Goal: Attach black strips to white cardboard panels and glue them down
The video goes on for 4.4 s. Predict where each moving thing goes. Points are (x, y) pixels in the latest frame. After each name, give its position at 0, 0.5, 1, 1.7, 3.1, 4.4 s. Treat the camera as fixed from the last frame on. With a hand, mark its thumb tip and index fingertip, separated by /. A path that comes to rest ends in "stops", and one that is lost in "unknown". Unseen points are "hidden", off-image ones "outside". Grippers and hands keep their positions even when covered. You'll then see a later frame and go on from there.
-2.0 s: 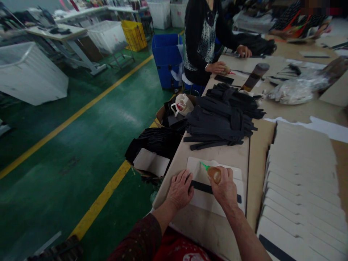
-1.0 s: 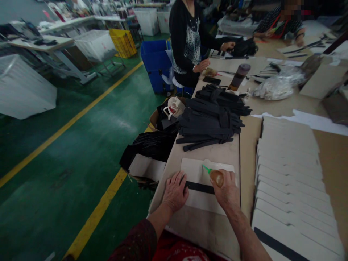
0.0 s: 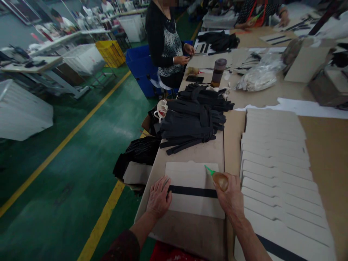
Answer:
amber glue bottle with green nozzle: (220, 180) (228, 182) (224, 189) outside (285, 254) outside
left hand: (168, 191)/(171, 180) (168, 191)/(170, 180) (169, 191)/(171, 181) (208, 226)/(215, 217) (241, 242)/(248, 229) (240, 238)/(248, 227)
right hand: (216, 182)/(222, 175) (226, 183)/(230, 177) (218, 189)/(228, 185) outside (285, 260)/(287, 246) outside

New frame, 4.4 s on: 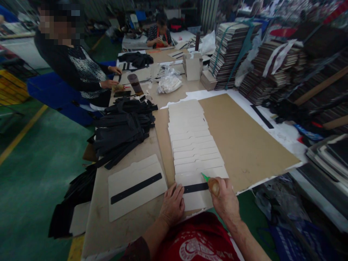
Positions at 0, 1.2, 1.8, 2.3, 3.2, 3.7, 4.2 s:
amber glue bottle with green nozzle: (214, 186) (232, 184) (227, 187) (225, 182) (223, 173) (215, 173) (202, 174)
right hand: (214, 188)/(214, 181) (230, 185)/(234, 179) (224, 188)/(229, 182) unknown

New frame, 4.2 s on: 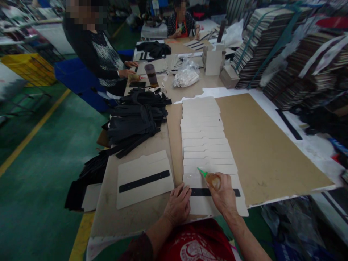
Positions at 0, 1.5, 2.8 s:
amber glue bottle with green nozzle: (213, 180) (213, 181) (201, 172)
left hand: (187, 202)/(192, 191) (188, 202)/(191, 191) (185, 171)/(185, 165)
right hand: (211, 182)/(215, 176) (212, 183)/(216, 176) (200, 175)/(203, 167)

